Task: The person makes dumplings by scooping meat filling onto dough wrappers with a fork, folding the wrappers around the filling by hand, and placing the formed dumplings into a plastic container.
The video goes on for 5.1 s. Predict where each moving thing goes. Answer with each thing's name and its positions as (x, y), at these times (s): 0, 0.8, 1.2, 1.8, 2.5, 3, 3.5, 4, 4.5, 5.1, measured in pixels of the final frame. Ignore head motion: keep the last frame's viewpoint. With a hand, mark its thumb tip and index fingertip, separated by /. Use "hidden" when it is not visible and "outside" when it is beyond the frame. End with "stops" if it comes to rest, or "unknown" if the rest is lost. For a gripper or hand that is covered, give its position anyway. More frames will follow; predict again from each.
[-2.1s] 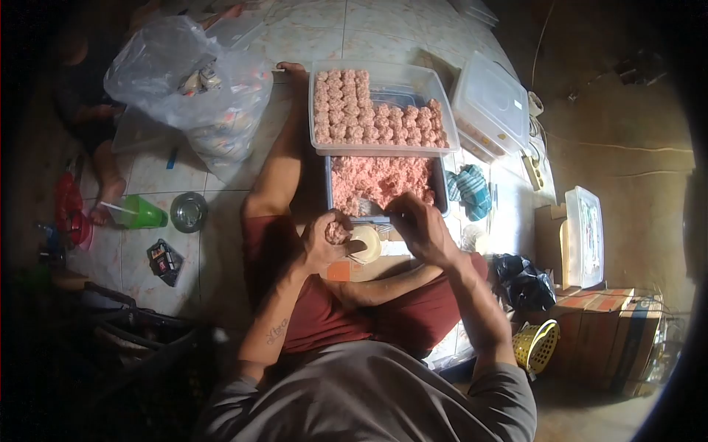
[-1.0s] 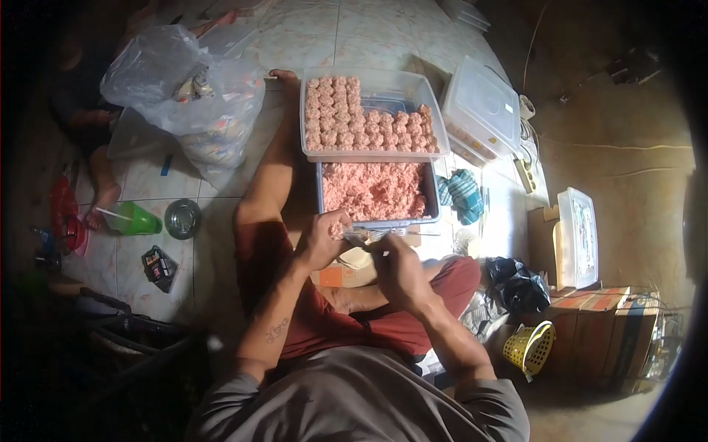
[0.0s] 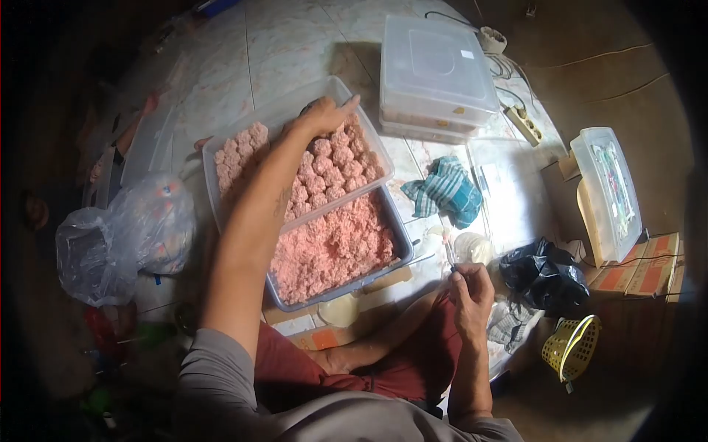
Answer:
metal fork: (450, 254) (366, 244) (368, 267) (328, 279) (339, 288) (351, 268) (310, 296) (295, 324) (315, 329) (300, 313)
dumpling with pink filling: (294, 166) (323, 135) stops
dumpling with round dough wrapper: hidden hidden (331, 307) (310, 316) (267, 320) (319, 338) (299, 322) (277, 318) (293, 326) (295, 329)
left hand: (360, 104)/(332, 123) (341, 316)/(337, 296) (341, 320)/(336, 317) (270, 294)/(301, 295) (233, 301)/(259, 298) (287, 314)/(327, 310) (256, 303)/(302, 298) (234, 312)/(268, 295) (253, 310)/(296, 307) (315, 340)/(309, 327)
right hand: (456, 274)/(455, 272) (381, 240)/(377, 241) (376, 260)/(376, 258) (350, 279)/(342, 275) (363, 289)/(364, 288) (366, 263)/(365, 261) (338, 299)/(325, 294) (325, 339)/(311, 333) (348, 339)/(327, 329) (305, 333)/(305, 320)

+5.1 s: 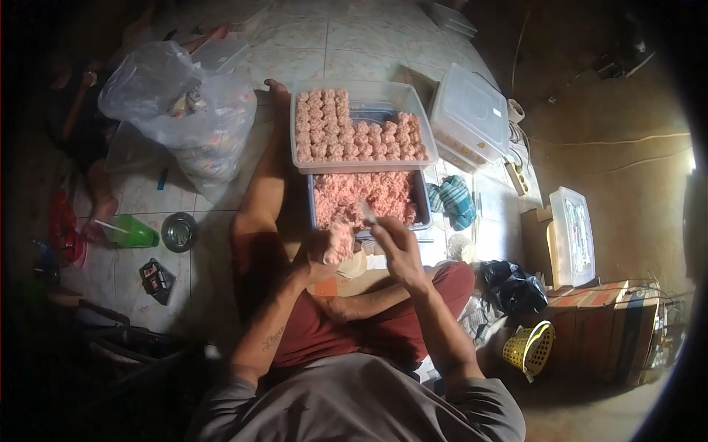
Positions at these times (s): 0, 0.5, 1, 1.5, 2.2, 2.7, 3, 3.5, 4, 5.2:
metal fork: (370, 215) (375, 235) (379, 217) (373, 245) (366, 256) (374, 247) (391, 233) (388, 256) (374, 260) (364, 246)
dumpling with round dough wrapper: (338, 243) (339, 220) (354, 230) (341, 227) (348, 244) (330, 228) (332, 230) (343, 234) (328, 234) (328, 238)
left hand: (353, 257)/(355, 243) (375, 239)/(351, 221) (387, 257)/(363, 215) (363, 234)/(356, 226) (361, 257)/(355, 235) (352, 244)/(342, 223) (358, 244)/(343, 223) (371, 251)/(355, 217) (357, 257)/(341, 220) (355, 246)/(343, 233)
right hand: (371, 231)/(365, 227) (385, 246)/(380, 240) (371, 239)/(359, 220) (372, 260)/(363, 258) (367, 268)/(359, 267) (373, 265)/(361, 263) (400, 239)/(398, 231) (393, 272)/(385, 270) (377, 280)/(365, 277) (380, 265)/(375, 259)

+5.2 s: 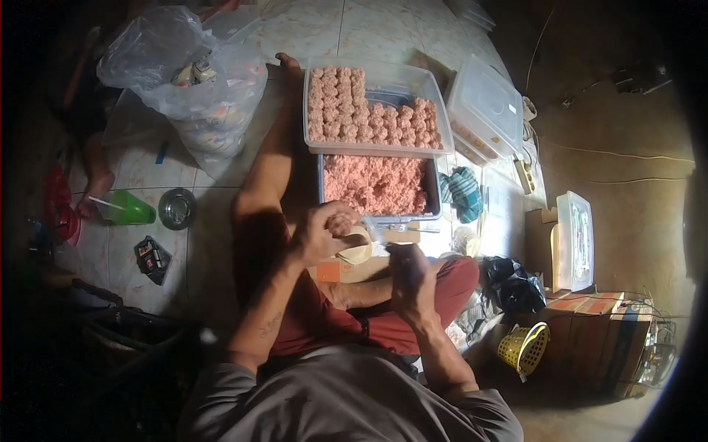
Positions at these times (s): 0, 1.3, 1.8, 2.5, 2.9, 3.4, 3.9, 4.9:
metal fork: (377, 235) (371, 239) (363, 240) (382, 223) (392, 199) (376, 225) (362, 217) (473, 218)
dumpling with round dough wrapper: (340, 223) (344, 228) (346, 229) (340, 228) (332, 231) (338, 227) (346, 212) (411, 99)
left hand: (367, 234)/(356, 219) (364, 244)/(357, 226) (364, 244)/(356, 225) (354, 238)/(344, 219) (363, 251)/(351, 230) (360, 241)/(348, 221) (369, 233)/(357, 212) (430, 101)/(403, 99)
right hand: (393, 256)/(388, 249) (394, 263)/(390, 254) (388, 257)/(385, 255) (397, 244)/(394, 238) (406, 201)/(406, 204) (401, 239)/(393, 232) (387, 229)/(382, 225) (477, 232)/(475, 229)

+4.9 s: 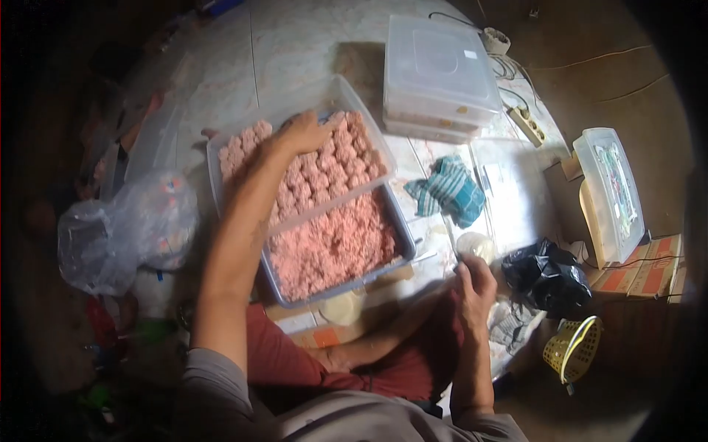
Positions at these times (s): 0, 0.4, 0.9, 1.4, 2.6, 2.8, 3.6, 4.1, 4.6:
metal fork: (454, 246) (376, 237) (360, 253) (343, 270) (312, 323) (320, 336) (311, 328) (318, 332) (323, 337)
dumpling with round dough wrapper: hidden hidden (339, 303) (332, 326) (299, 315) (293, 307) (283, 322) (286, 329) (281, 331)
left hand: (340, 119)/(314, 132) (347, 341)/(343, 331) (337, 303)/(334, 300) (314, 310)/(325, 304) (255, 299)/(302, 287) (253, 293)/(291, 283) (309, 326)/(300, 313) (319, 338)/(299, 318) (306, 336)/(287, 327)
right hand: (462, 265)/(460, 261) (380, 238)/(378, 229) (357, 251)/(358, 253) (355, 272)/(357, 267) (346, 337)/(329, 320) (344, 344)/(337, 330) (323, 340)/(320, 332) (323, 341)/(313, 339) (331, 350)/(319, 348)

